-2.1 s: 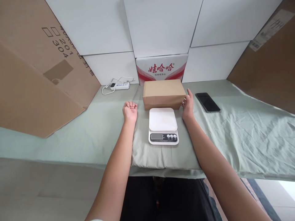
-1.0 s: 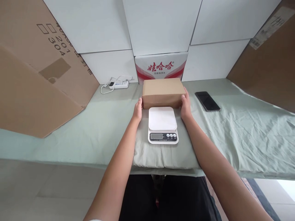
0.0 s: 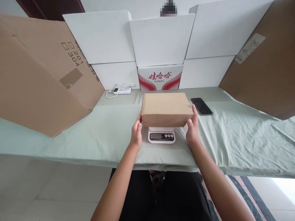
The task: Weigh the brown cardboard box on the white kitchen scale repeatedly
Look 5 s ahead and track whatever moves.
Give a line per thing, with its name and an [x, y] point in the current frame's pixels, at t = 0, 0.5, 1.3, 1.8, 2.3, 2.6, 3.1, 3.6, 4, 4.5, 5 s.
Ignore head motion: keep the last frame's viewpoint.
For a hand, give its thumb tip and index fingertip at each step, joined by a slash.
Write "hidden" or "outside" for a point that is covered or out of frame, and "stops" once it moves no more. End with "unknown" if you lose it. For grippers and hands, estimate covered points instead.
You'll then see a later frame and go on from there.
small brown cardboard box: [166, 109] [169, 95] [162, 98] [162, 98] [162, 98] [162, 98] [166, 102] [166, 108] [166, 107] [165, 90] [163, 97]
left hand: [139, 121]/[144, 112] [138, 114]/[144, 102] [142, 101]/[145, 101] [142, 101]/[145, 102] [142, 102]/[145, 101] [145, 107]/[146, 101] [145, 122]/[144, 108] [144, 128]/[143, 112] [145, 127]/[146, 113] [145, 98]/[148, 96] [144, 101]/[147, 102]
right hand: [187, 119]/[191, 104] [196, 107]/[198, 90] [176, 100]/[178, 92] [176, 100]/[178, 92] unknown

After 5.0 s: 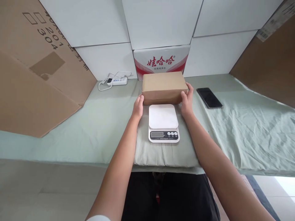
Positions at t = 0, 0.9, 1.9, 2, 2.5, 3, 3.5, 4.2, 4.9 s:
small brown cardboard box: [165, 88] [164, 89] [164, 82] [166, 86] [169, 105] [169, 104] [168, 104] [169, 104] [169, 78]
left hand: [142, 94]/[146, 94] [141, 94]/[147, 92] [140, 99]/[142, 87] [138, 105]/[141, 91] [139, 121]/[144, 108] [132, 118]/[132, 104] [138, 117]/[139, 104] [138, 116]/[143, 105] [128, 99]/[140, 88]
right hand: [181, 92]/[184, 83] [181, 92]/[180, 82] [185, 93]/[185, 78] [190, 100]/[192, 81] [193, 116]/[193, 98] [208, 108]/[208, 97] [203, 106]/[196, 98] [201, 105]/[194, 98] [201, 93]/[202, 73]

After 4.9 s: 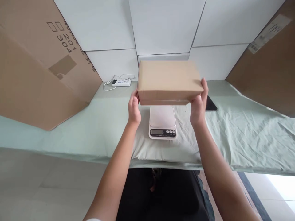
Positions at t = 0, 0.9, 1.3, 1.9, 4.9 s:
small brown cardboard box: [169, 82] [163, 92] stops
left hand: [133, 99]/[143, 90] [138, 93]/[143, 93] [138, 92]/[143, 92] [138, 93]/[144, 93] [145, 94]/[146, 93]
right hand: [195, 96]/[197, 80] [181, 95]/[184, 85] [180, 95]/[182, 87] [179, 95]/[180, 88] [182, 96]/[183, 87]

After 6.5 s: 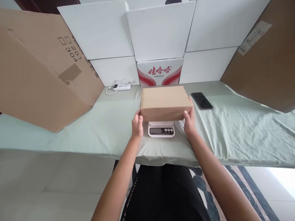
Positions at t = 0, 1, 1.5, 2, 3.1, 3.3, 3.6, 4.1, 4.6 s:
small brown cardboard box: [165, 103] [161, 90] [161, 94] [161, 94] [166, 103] [166, 103] [166, 103] [165, 92] [161, 92]
left hand: [140, 114]/[144, 109] [140, 94]/[143, 93] [141, 97]/[144, 99] [136, 97]/[141, 96] [139, 115]/[144, 107] [138, 115]/[143, 106] [138, 114]/[143, 106] [134, 108]/[141, 100] [141, 96]/[144, 96]
right hand: [183, 111]/[185, 98] [177, 93]/[180, 81] [174, 97]/[177, 88] [177, 98]/[179, 88] [182, 111]/[187, 98] [185, 111]/[191, 97] [187, 110]/[193, 96] [188, 104]/[193, 85] [175, 96]/[179, 85]

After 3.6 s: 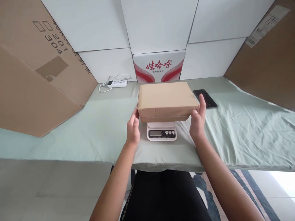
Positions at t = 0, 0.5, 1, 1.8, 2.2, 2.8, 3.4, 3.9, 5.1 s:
small brown cardboard box: [167, 102] [166, 90] [161, 89] [161, 92] [162, 88] [167, 101] [167, 102] [167, 102] [163, 80]
left hand: [135, 116]/[141, 106] [130, 110]/[138, 99] [138, 94]/[142, 94] [133, 96]/[137, 94] [139, 95]/[143, 92] [140, 120]/[143, 107] [134, 117]/[139, 105] [136, 117]/[142, 107] [134, 92]/[140, 88]
right hand: [192, 111]/[198, 94] [194, 104]/[200, 82] [177, 94]/[181, 82] [177, 95]/[181, 85] [177, 95]/[180, 81] [187, 114]/[189, 97] [194, 113]/[198, 95] [190, 113]/[193, 95] [184, 89]/[186, 73]

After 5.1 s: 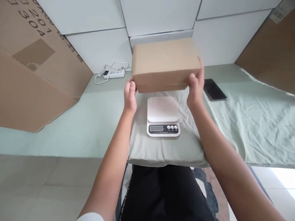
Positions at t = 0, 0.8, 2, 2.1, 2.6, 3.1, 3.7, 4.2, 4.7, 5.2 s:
small brown cardboard box: [166, 66] [163, 80] [165, 74] [165, 72] [168, 90] [168, 92] [168, 92] [169, 92] [168, 57] [163, 80]
left hand: [131, 81]/[139, 76] [128, 85]/[134, 82] [137, 86]/[142, 82] unknown
right hand: [192, 76]/[194, 57] [189, 80]/[193, 71] [181, 86]/[182, 70] [183, 87]/[186, 68] [188, 111]/[199, 83] [190, 109]/[198, 84] [192, 108]/[202, 83] [193, 106]/[200, 84] [198, 78]/[204, 47] [181, 85]/[184, 71]

